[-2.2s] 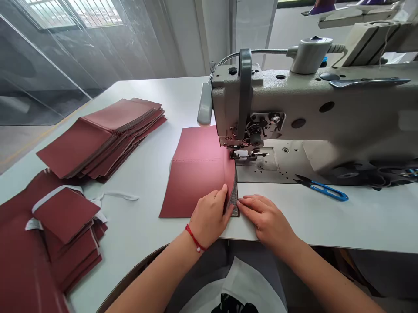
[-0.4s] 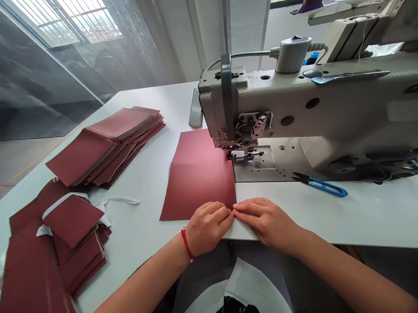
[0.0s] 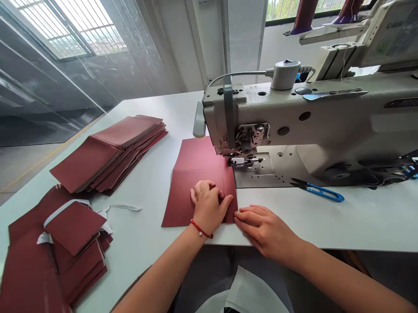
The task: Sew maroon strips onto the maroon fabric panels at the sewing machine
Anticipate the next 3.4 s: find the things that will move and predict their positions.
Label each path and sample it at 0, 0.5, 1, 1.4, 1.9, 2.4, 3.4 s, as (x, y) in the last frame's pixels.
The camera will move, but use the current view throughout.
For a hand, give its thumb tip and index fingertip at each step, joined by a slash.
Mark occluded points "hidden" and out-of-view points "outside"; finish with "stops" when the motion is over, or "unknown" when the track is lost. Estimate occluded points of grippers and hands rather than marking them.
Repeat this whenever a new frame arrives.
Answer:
maroon fabric panel: (199, 178) (200, 177) (195, 172) (197, 161) (197, 153) (196, 152) (195, 145)
maroon fabric strip: (229, 180) (229, 178) (226, 171) (225, 163) (224, 159) (224, 161) (219, 147)
left hand: (226, 196)/(221, 201) (226, 196)/(227, 184) (227, 194)/(229, 177) (227, 181)/(228, 167) (227, 168)/(225, 164) (228, 180)/(224, 185) (225, 169)/(226, 174)
right hand: (245, 228)/(231, 223) (246, 233)/(232, 222) (242, 227)/(229, 216) (238, 210)/(228, 201) (235, 191)/(226, 185) (239, 182)/(229, 182) (237, 178)/(230, 173)

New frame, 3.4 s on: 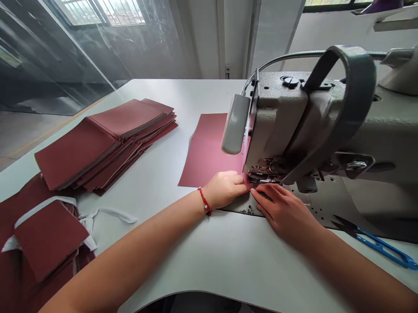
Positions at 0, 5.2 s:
left hand: (247, 188)/(246, 191) outside
right hand: (262, 203)/(252, 193) outside

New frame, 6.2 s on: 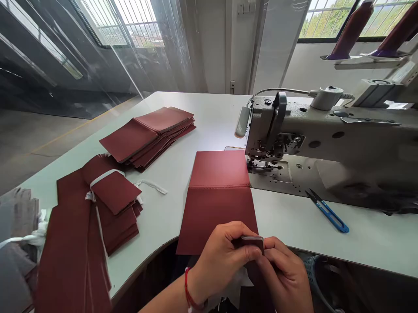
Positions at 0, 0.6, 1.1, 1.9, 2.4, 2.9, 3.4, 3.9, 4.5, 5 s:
maroon fabric panel: (219, 196) (219, 196) (218, 203) (211, 215) (215, 209) stops
maroon fabric strip: (255, 270) (246, 252) (237, 202) (230, 214) (234, 207) (232, 204) (234, 204) (236, 206) stops
left hand: (261, 251)/(262, 250) (251, 215)/(249, 222) (236, 155)/(237, 157) (242, 182)/(246, 174) (248, 175)/(250, 169) (247, 172)/(248, 168) (249, 173)/(249, 171) (247, 174)/(248, 169) (248, 173)/(250, 169) (248, 173)/(248, 172)
right hand: (257, 255)/(256, 272) (245, 260)/(260, 270) (239, 184)/(240, 187) (245, 221)/(241, 222) (246, 215)/(240, 215) (243, 211)/(236, 209) (248, 210)/(239, 208) (250, 208)/(242, 208) (251, 208)/(243, 205) (252, 205)/(242, 203)

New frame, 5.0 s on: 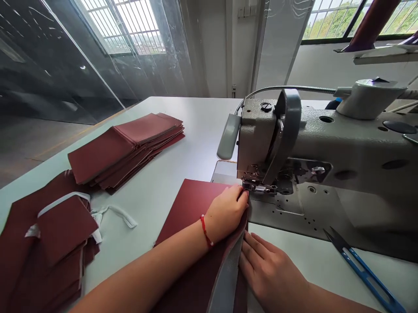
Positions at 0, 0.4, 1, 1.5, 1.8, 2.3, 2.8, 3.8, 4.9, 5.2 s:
maroon fabric panel: (200, 248) (198, 249) (197, 251) (200, 260) (200, 260) (204, 257) (203, 255) (201, 254) (205, 234) (209, 219)
maroon fabric strip: (229, 252) (229, 254) (232, 260) (233, 275) (237, 276) (240, 274) (240, 272) (240, 268) (243, 244) (244, 229)
left hand: (245, 201)/(246, 198) (244, 200)/(244, 199) (244, 216)/(248, 209) (235, 257)/(252, 253) (241, 269)/(255, 263) (237, 270)/(255, 267) (239, 272)/(254, 267) (236, 237)/(232, 247) (239, 217)/(243, 195) (242, 202)/(243, 184)
right hand: (248, 259)/(235, 250) (245, 262)/(234, 253) (254, 277)/(240, 266) outside/(234, 293) outside/(240, 304) outside/(238, 303) outside/(239, 306) (263, 300)/(243, 273) (262, 264)/(242, 243) (262, 241)/(244, 226)

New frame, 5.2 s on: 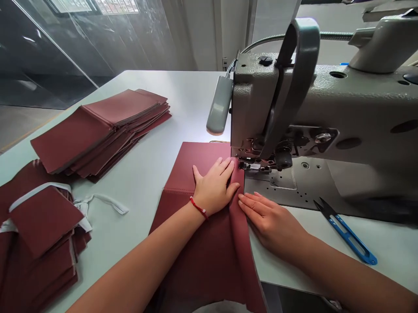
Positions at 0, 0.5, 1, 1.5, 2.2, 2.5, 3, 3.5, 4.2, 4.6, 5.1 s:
maroon fabric panel: (202, 200) (204, 184) (208, 175) (199, 174) (202, 179) (201, 179) (203, 180) (203, 180) (205, 179) (203, 175) (205, 162)
maroon fabric strip: (238, 207) (237, 195) (239, 185) (236, 182) (238, 188) (238, 189) (240, 189) (241, 189) (241, 186) (238, 182) (238, 170)
left hand: (236, 182)/(237, 164) (235, 167)/(238, 160) (234, 157)/(237, 151) (244, 230)/(239, 201) (232, 225)/(234, 204) (232, 225)/(235, 206) (238, 243)/(242, 241) (238, 249)/(240, 243) (239, 218)/(242, 200) (235, 216)/(240, 196) (235, 197)/(240, 180)
right hand: (255, 216)/(238, 204) (251, 196)/(236, 185) (252, 187)/(240, 173) (254, 211)/(241, 198) (262, 248)/(241, 238) (260, 252)/(241, 245) (258, 252)/(240, 250) (264, 253)/(244, 247) (255, 255)/(237, 243) (251, 262)/(236, 242) (250, 232)/(236, 221)

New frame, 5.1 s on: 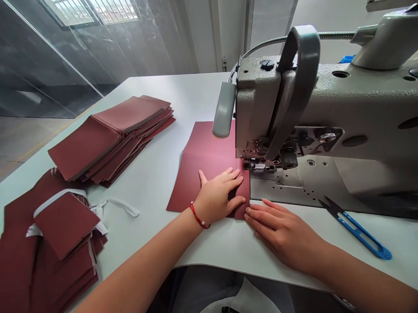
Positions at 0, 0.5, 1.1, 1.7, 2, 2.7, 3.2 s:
maroon fabric panel: (210, 163) (212, 152) (211, 145) (209, 146) (209, 142) stops
maroon fabric strip: (243, 170) (242, 162) (240, 161) (241, 163) (240, 160) (235, 155) (234, 153)
left hand: (242, 197)/(246, 180) (244, 177)/(243, 169) (243, 182)/(243, 185) (243, 180)/(242, 184) (244, 175)/(244, 178) (243, 166)/(242, 168) (243, 166)/(241, 167)
right hand: (258, 231)/(243, 220) (258, 203)/(242, 197) (256, 191)/(244, 185) (255, 193)/(244, 186) (256, 188)/(245, 181) (256, 184)/(249, 176) (257, 185)/(249, 176)

